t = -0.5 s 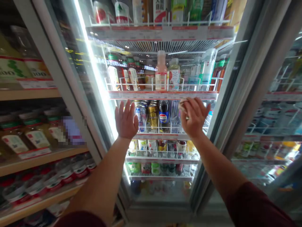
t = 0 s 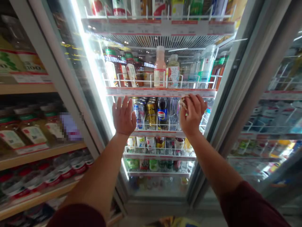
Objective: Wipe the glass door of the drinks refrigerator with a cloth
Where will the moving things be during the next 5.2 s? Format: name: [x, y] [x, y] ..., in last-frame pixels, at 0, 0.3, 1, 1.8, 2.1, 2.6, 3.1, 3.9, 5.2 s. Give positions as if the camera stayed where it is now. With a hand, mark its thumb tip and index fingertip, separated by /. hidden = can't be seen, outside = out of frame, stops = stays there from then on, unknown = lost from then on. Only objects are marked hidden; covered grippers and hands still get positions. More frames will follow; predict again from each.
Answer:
crumpled beige cloth: [184, 104] [165, 110] [161, 126] [136, 128] [147, 121] [142, 129] [149, 136] [185, 134] [172, 121]
left hand: [134, 113]/[131, 100] [134, 113]/[131, 99] [131, 123]/[128, 112] [125, 133]/[123, 122] [125, 133]/[122, 122] [125, 133]/[123, 123] [124, 133]/[121, 123] [132, 136]/[127, 125] [131, 136]/[126, 126]
right hand: [180, 112]/[178, 99] [167, 118]/[162, 108] [167, 130]/[160, 122] [142, 131]/[133, 124] [148, 130]/[144, 119] [145, 137]/[139, 127] [155, 140]/[150, 132] [185, 139]/[184, 130] [170, 132]/[170, 121]

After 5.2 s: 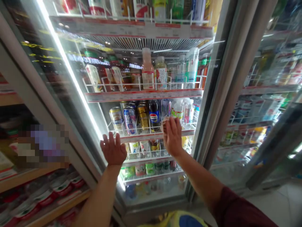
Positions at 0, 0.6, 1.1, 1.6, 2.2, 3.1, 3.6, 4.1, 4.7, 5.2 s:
crumpled beige cloth: [166, 123] [142, 137] [136, 136] [154, 130] [161, 117] [155, 122] [146, 132] [144, 143] [170, 127] [181, 129]
left hand: [123, 144]/[117, 133] [125, 144]/[120, 134] [125, 145]/[120, 135] [117, 145]/[115, 134] [114, 139]/[109, 128] [114, 139]/[109, 128] [114, 139]/[108, 128] stops
right hand: [165, 135]/[164, 123] [148, 142]/[141, 133] [142, 141]/[133, 132] [157, 137]/[151, 127] [157, 130]/[159, 117] [153, 133]/[149, 122] [151, 140]/[144, 131] [151, 144]/[143, 139] [168, 135]/[165, 127] [177, 136]/[177, 127]

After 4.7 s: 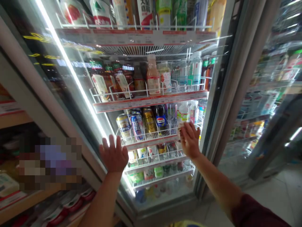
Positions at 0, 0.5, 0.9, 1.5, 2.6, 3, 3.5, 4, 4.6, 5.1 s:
crumpled beige cloth: [181, 130] [192, 131] [198, 131] [190, 141] [181, 127] [173, 125] [156, 143] [147, 147] [148, 131] [146, 141]
right hand: [179, 138]/[177, 130] [188, 138]/[188, 130] [193, 139]/[197, 130] [192, 142]/[194, 133] [179, 136]/[177, 128] [172, 135]/[168, 127] [162, 145]/[155, 140] [152, 149]/[145, 145] [149, 145]/[142, 137] [148, 149]/[141, 144]

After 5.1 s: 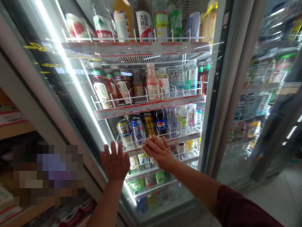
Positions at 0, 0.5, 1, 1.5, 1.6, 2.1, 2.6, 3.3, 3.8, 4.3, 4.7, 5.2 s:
crumpled beige cloth: [147, 145] [150, 155] [160, 150] [179, 138] [185, 133] [197, 129] [196, 136] [181, 134] [172, 133] [173, 137] [164, 137] [146, 144]
left hand: [126, 152]/[120, 144] [127, 152]/[120, 143] [126, 153]/[119, 143] [126, 152]/[119, 142] [126, 152]/[119, 142] [153, 151]/[154, 142] [153, 150]/[154, 141] [154, 151]/[155, 142] [153, 151]/[155, 142] [153, 152]/[155, 143] [132, 155]/[131, 147] [132, 157]/[130, 148]
right hand: [150, 153]/[143, 149] [153, 157]/[147, 154] [162, 153]/[157, 149] [179, 144]/[175, 138] [183, 141]/[179, 134] [194, 137]/[193, 128] [197, 142]/[195, 136] [183, 141]/[179, 135] [175, 142]/[170, 136] [175, 144]/[170, 138] [164, 146]/[160, 138] [148, 152]/[142, 145]

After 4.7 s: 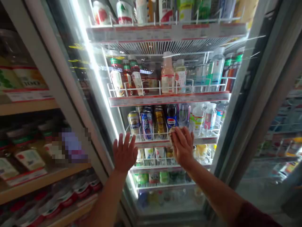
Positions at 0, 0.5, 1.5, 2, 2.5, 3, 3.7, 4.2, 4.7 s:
crumpled beige cloth: [173, 134] [152, 138] [150, 150] [151, 152] [167, 145] [184, 132] [169, 152] [162, 151] [163, 138]
left hand: [137, 147]/[136, 138] [137, 148]/[136, 139] [137, 150]/[136, 139] [138, 148]/[136, 139] [138, 147]/[137, 138] [138, 147]/[138, 138] [137, 147]/[137, 137] [136, 147]/[137, 138] [133, 151]/[131, 142]
right hand: [172, 144]/[168, 135] [153, 147]/[148, 138] [155, 152]/[150, 145] [157, 154]/[151, 149] [170, 150]/[164, 144] [182, 144]/[178, 134] [175, 153]/[167, 147] [167, 153]/[160, 146] [163, 151]/[156, 143]

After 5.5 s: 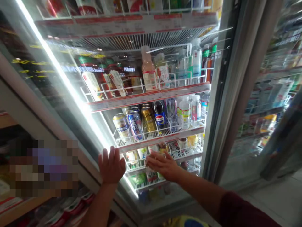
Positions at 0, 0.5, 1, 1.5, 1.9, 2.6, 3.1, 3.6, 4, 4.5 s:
crumpled beige cloth: [150, 161] [164, 148] [190, 136] [199, 136] [189, 129] [161, 130] [151, 132] [162, 146] [139, 119] [127, 126]
left hand: [122, 157]/[118, 149] [122, 156]/[118, 148] [123, 156]/[116, 147] [123, 156]/[117, 147] [125, 155]/[119, 146] [130, 140]/[128, 130] [129, 140]/[127, 129] [156, 150]/[159, 140] [142, 129]/[144, 118] [134, 134]/[133, 124]
right hand: [155, 163]/[147, 161] [166, 155]/[161, 152] [188, 143]/[185, 137] [196, 142]/[196, 134] [188, 137]/[184, 129] [165, 139]/[157, 131] [156, 144]/[148, 133] [165, 144]/[161, 134] [174, 145]/[169, 139] [175, 145]/[171, 138]

